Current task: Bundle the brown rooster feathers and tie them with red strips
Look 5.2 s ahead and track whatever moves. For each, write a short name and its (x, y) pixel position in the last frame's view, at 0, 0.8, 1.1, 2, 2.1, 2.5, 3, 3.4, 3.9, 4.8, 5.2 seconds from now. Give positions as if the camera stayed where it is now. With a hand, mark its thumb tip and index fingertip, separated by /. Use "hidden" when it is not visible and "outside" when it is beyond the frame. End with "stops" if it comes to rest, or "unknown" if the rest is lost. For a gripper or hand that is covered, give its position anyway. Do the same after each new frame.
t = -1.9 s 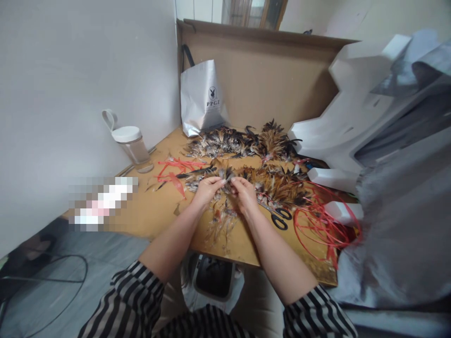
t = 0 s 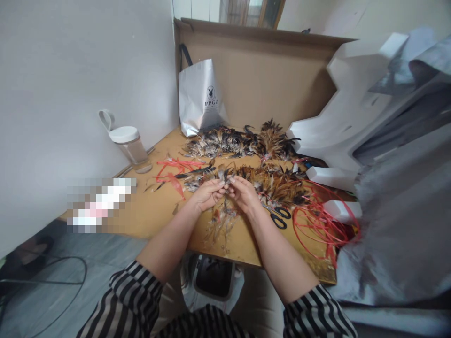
small bunch of brown rooster feathers: (225, 177) (226, 176) (226, 176) (226, 177) (225, 177) (225, 178) (223, 178) (218, 174) (218, 174) (207, 168) (211, 171)
left hand: (225, 185)/(226, 183) (229, 185)/(228, 188) (230, 186)/(228, 188) (230, 189)/(230, 192) (231, 189)/(230, 192) (231, 191)/(231, 192) (230, 190)/(230, 193) (222, 182)/(223, 181) (221, 181)/(222, 181) (212, 175)/(212, 174) (218, 178)/(217, 178)
right hand: (231, 180)/(229, 179) (230, 181)/(231, 184) (229, 181)/(230, 184) (228, 182)/(228, 185) (228, 182)/(229, 187) (227, 182)/(230, 189) (226, 182)/(228, 189) (223, 186)/(222, 178) (227, 186)/(225, 180) (232, 191)/(233, 194) (235, 179)/(235, 183)

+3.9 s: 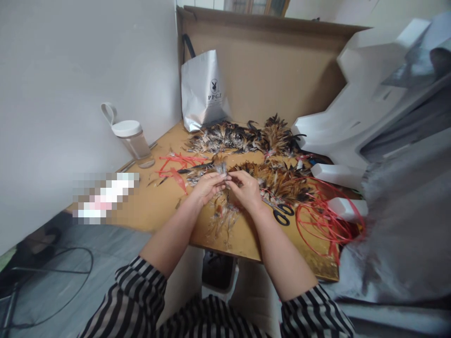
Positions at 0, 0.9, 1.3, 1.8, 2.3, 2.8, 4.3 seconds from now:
small bunch of brown rooster feathers: (221, 169) (211, 163) (215, 166) (222, 166) (220, 166) (223, 169) (225, 169)
left hand: (225, 176)/(226, 176) (215, 170)/(216, 169) (221, 173)/(220, 174) (226, 176)/(226, 178) (225, 175)/(227, 175) (228, 178)/(229, 180) (228, 179)/(230, 181)
right hand: (230, 181)/(228, 175) (235, 187)/(236, 190) (238, 175)/(238, 179) (229, 177)/(228, 179) (227, 180)/(226, 180) (231, 177)/(230, 176) (229, 182)/(227, 179)

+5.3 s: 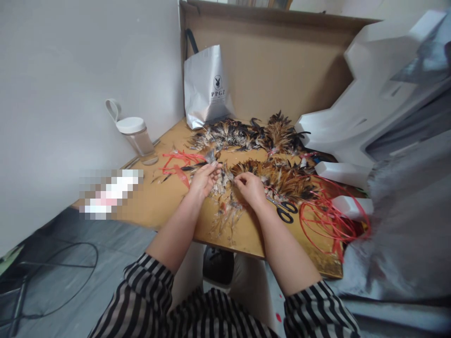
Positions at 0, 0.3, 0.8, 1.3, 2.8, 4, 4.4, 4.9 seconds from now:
small bunch of brown rooster feathers: (211, 157) (213, 157) (216, 159) (223, 164) (229, 170) (229, 170) (221, 165) (226, 169)
left hand: (217, 165)/(217, 164) (219, 166)/(219, 165) (222, 168)/(222, 167) (228, 172)/(228, 174) (233, 177)/(231, 180) (235, 178)/(234, 181) (230, 173)/(229, 176) (234, 177)/(233, 179)
right hand: (237, 181)/(235, 182) (236, 182)/(237, 183) (234, 181)/(235, 185) (239, 174)/(240, 177) (234, 178)/(236, 182) (239, 172)/(243, 177) (247, 169)/(250, 175) (235, 178)/(236, 182)

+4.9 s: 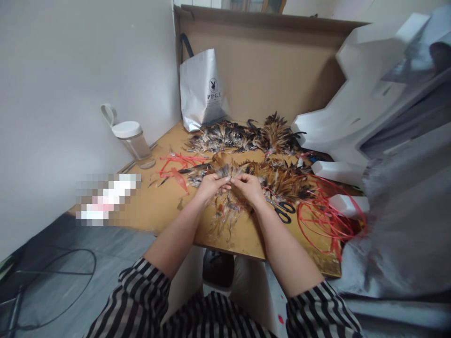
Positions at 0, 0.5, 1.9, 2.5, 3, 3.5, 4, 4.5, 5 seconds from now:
left hand: (231, 179)/(230, 180) (233, 182)/(232, 184) (232, 179)/(230, 184) (232, 179)/(228, 182) (231, 179)/(230, 183) (233, 182)/(232, 186) (234, 184)/(234, 189) stops

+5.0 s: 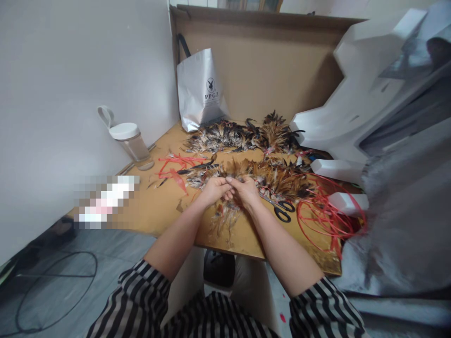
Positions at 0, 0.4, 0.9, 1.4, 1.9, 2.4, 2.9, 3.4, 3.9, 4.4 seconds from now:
small bunch of brown rooster feathers: (228, 175) (229, 174) (229, 175) (231, 175) (219, 165) (207, 165) (199, 161) (202, 161) (207, 162) (208, 161)
left hand: (235, 186)/(234, 191) (233, 185)/(234, 190) (234, 185)/(234, 190) (237, 184)/(236, 190) (228, 174)/(230, 175) (214, 172)/(216, 173) (206, 166)/(207, 165) (209, 168)/(210, 167) (213, 171)/(215, 171) (213, 170)/(215, 171)
right hand: (229, 179)/(233, 183) (231, 179)/(237, 184) (233, 179)/(235, 184) (235, 179)/(237, 182) (230, 180)/(230, 174) (234, 178)/(233, 176) (230, 182)/(228, 183) (223, 174)/(221, 167) (233, 166)/(231, 165) (223, 176)/(222, 174)

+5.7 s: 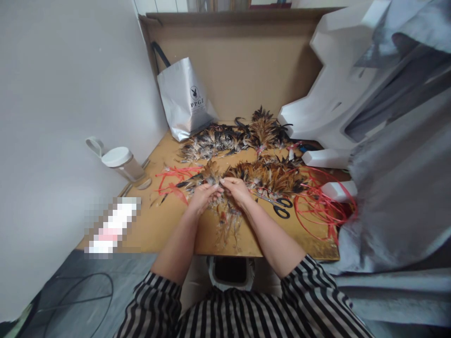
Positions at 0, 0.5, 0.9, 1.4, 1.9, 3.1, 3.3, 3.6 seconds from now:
small bunch of brown rooster feathers: (211, 177) (210, 175) (201, 174) (205, 174) (206, 175) (204, 175) (207, 175) (213, 175)
left hand: (218, 187)/(221, 189) (217, 185)/(217, 188) (208, 180)/(208, 182) (212, 182)/(213, 184) (213, 184)/(214, 185) (213, 182)/(212, 184) (215, 184)/(216, 185) (219, 187)/(219, 189)
right hand: (221, 180)/(221, 187) (220, 182)/(218, 182) (223, 185)/(222, 182) (230, 174)/(230, 174) (217, 184)/(219, 186) (217, 184)/(216, 187) (218, 183)/(219, 182) (219, 182)/(222, 185)

